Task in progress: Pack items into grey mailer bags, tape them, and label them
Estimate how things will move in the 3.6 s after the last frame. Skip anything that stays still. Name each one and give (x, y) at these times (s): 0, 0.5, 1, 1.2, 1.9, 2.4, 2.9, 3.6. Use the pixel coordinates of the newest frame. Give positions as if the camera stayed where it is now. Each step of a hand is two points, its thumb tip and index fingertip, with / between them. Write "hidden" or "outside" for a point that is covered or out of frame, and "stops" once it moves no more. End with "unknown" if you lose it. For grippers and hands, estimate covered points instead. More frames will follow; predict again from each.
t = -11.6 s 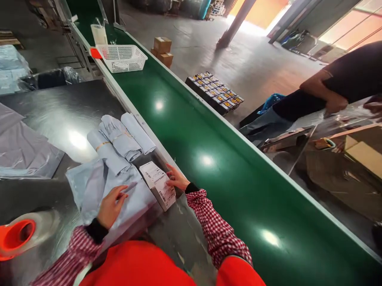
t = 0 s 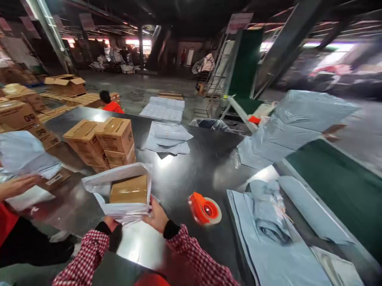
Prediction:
grey mailer bag with cardboard box inside: (121, 193) (196, 244) (205, 251) (204, 250) (212, 250) (199, 239) (199, 229) (199, 230)
right hand: (139, 219)/(142, 194) outside/(234, 242) (252, 266)/(227, 234) (237, 249)/(224, 237) (265, 248)/(259, 248) (239, 237)/(229, 224) (234, 201)/(230, 207) (208, 201)/(202, 202)

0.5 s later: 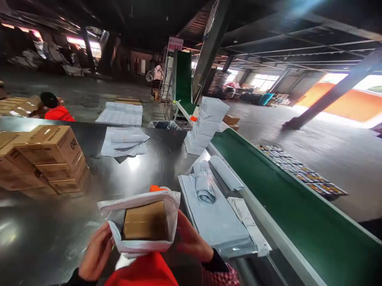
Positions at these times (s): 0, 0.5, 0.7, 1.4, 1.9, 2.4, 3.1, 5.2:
grey mailer bag with cardboard box inside: (142, 222) (148, 222) (147, 222) (151, 217) (146, 215) (145, 208) stops
right hand: (175, 246)/(171, 207) (179, 218)/(167, 204) (171, 211)/(165, 208) (186, 202)/(184, 204) (172, 202)/(168, 196) (168, 177)/(168, 183) (141, 180)/(139, 183) (170, 201)/(160, 183)

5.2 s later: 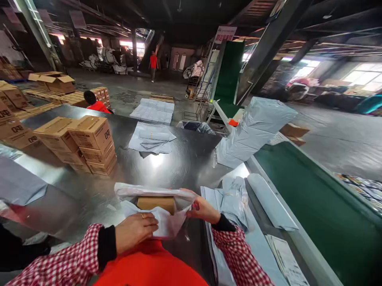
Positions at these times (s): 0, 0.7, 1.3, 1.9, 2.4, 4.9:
grey mailer bag with cardboard box inside: (155, 210) (144, 212) (140, 216) (153, 213) (151, 217) (154, 207)
right hand: (183, 216)/(176, 191) (153, 223)/(141, 207) (154, 232)/(141, 218) (162, 224)/(160, 205) (173, 250)/(169, 241) (155, 216)/(168, 200)

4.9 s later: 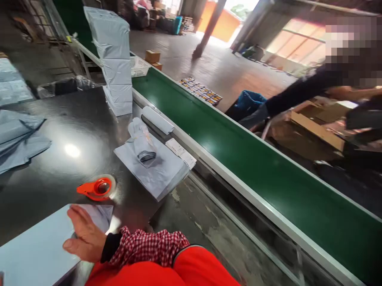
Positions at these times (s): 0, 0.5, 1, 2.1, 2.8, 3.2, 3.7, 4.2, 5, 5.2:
grey mailer bag with cardboard box inside: (48, 245) (87, 212) stops
strip of white shipping labels: (181, 153) (181, 153) (181, 153) (188, 157) (185, 154) (188, 154) (186, 142) (186, 152) stops
right hand: (56, 251)/(69, 210) (159, 191)/(157, 183) (195, 171)/(193, 169) (201, 172)/(201, 172) (200, 164)/(196, 163) (202, 170)/(202, 170) (182, 140)/(180, 138) (197, 169)/(196, 167) (187, 150)/(183, 147) (186, 144)/(183, 143)

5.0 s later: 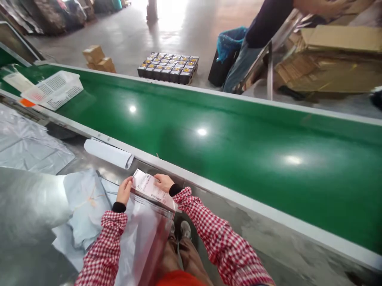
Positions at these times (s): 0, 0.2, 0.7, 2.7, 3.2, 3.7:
orange tape dispenser with clear tape: outside outside outside outside outside (51, 270)
strip of white shipping labels: (152, 189) (154, 189) (156, 191) (156, 196) stops
left hand: (130, 181)/(132, 177) (136, 189)/(133, 177) (139, 190)/(142, 181) unknown
right hand: (156, 183)/(151, 180) (152, 176)/(148, 174) (167, 179)/(161, 175) unknown

